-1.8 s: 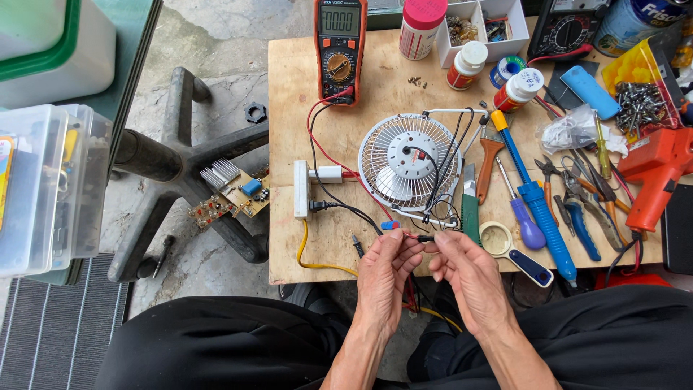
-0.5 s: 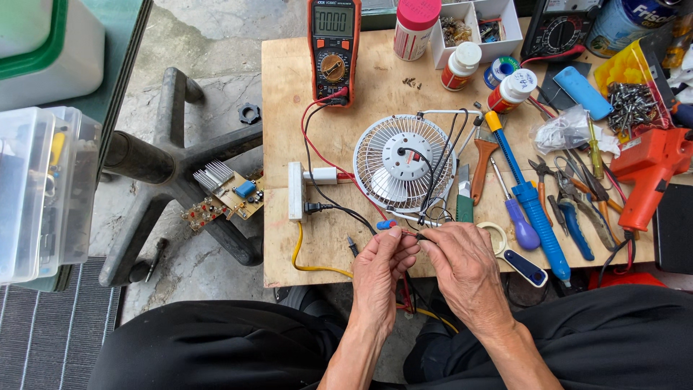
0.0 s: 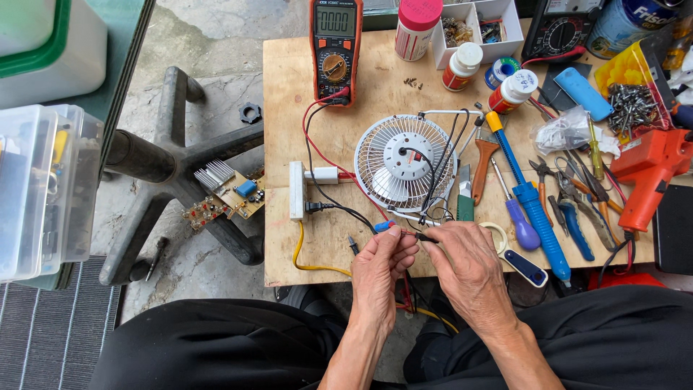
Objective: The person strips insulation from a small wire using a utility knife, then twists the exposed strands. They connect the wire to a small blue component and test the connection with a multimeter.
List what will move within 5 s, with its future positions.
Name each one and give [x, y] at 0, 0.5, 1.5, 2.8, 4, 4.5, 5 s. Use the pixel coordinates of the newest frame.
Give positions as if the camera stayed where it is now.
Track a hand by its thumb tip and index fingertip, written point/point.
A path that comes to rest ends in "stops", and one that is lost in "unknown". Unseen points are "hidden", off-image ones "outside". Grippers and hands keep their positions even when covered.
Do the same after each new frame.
red test lead with blue clip: [383, 226] [383, 226] [391, 226] [391, 234] [375, 216] [417, 232] [424, 232]
thin black fan cable: [427, 220] [426, 219] [428, 219] [427, 221] [428, 221] [444, 198] [444, 198]
left hand: [394, 230]/[405, 233] [394, 229]/[404, 232] [411, 236]/[414, 234] [411, 237]/[407, 239] [401, 236]/[400, 235] [448, 264]/[451, 254] [462, 269]/[467, 251]
right hand: [426, 244]/[428, 232] [426, 244]/[427, 232] [426, 245]/[428, 232] [429, 247]/[425, 242] [439, 257]/[434, 247] [458, 239]/[430, 241] [452, 244]/[444, 244]

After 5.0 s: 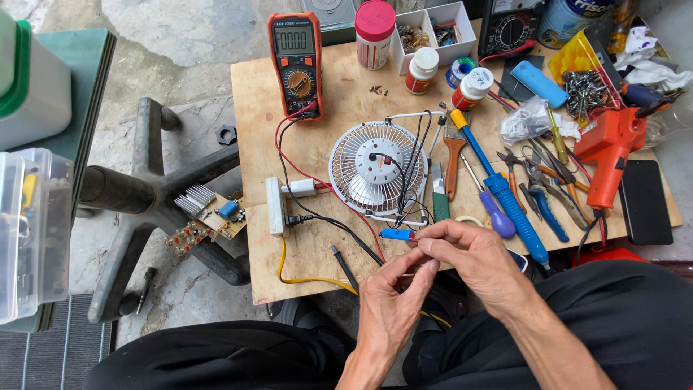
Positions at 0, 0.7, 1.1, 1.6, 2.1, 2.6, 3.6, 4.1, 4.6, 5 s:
red test lead with blue clip: [396, 234] [397, 252] hidden hidden hidden hidden hidden hidden [356, 251] [356, 251]
thin black fan cable: [403, 210] [403, 210] [403, 210] [403, 210] [403, 210] [403, 210] [403, 210] [406, 207] [417, 213] [421, 215]
left hand: [433, 265]/[437, 248] [415, 255]/[413, 237] [414, 247]/[416, 244] [413, 238]/[415, 235] [417, 214]/[414, 207] [419, 208]/[419, 209] [368, 224]/[371, 229] [373, 228]/[369, 222] [409, 226]/[394, 213] [408, 229]/[400, 218]
right hand: [424, 243]/[418, 243] [436, 229]/[421, 225] [428, 228]/[415, 202] [425, 220]/[416, 190] [429, 202]/[419, 163] [423, 193]/[417, 161] [430, 202]/[415, 185] [416, 195]/[411, 192] [417, 204]/[418, 183] [431, 194]/[433, 172]

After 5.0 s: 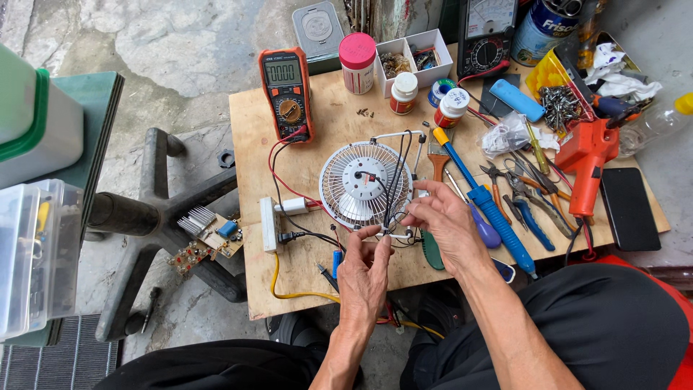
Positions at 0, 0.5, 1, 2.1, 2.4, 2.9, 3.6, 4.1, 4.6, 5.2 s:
thin black fan cable: [387, 225] [389, 223] [394, 214] [392, 213] [396, 207] [406, 200] [396, 205] [401, 194] [394, 194] [392, 195]
green utility knife: [429, 241] [429, 241] [429, 241] [429, 241] [429, 241] [429, 241] [429, 241] [427, 223] [475, 236] [442, 249]
left hand: [387, 240]/[381, 231] [392, 241]/[390, 232] [384, 227]/[375, 231] [398, 231]/[396, 222] [401, 226]/[395, 217] [404, 216]/[402, 210] stops
right hand: [409, 207]/[411, 185] [468, 190]/[474, 173] [482, 165]/[494, 154] [403, 208]/[400, 192] [402, 203]/[402, 190] [409, 209]/[411, 189] [545, 124]/[538, 123] [426, 217]/[440, 202] [460, 239]/[454, 211] [435, 231]/[424, 215]

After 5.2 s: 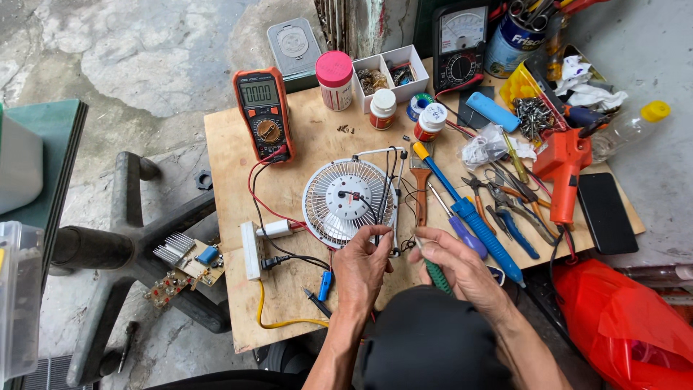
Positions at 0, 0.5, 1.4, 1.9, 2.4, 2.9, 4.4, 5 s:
green utility knife: [435, 273] [420, 276] [431, 275] [428, 278] [433, 277] stops
right hand: [426, 250]/[414, 232] [404, 247]/[394, 222] [413, 244]/[401, 228] [408, 248]/[397, 230] stops

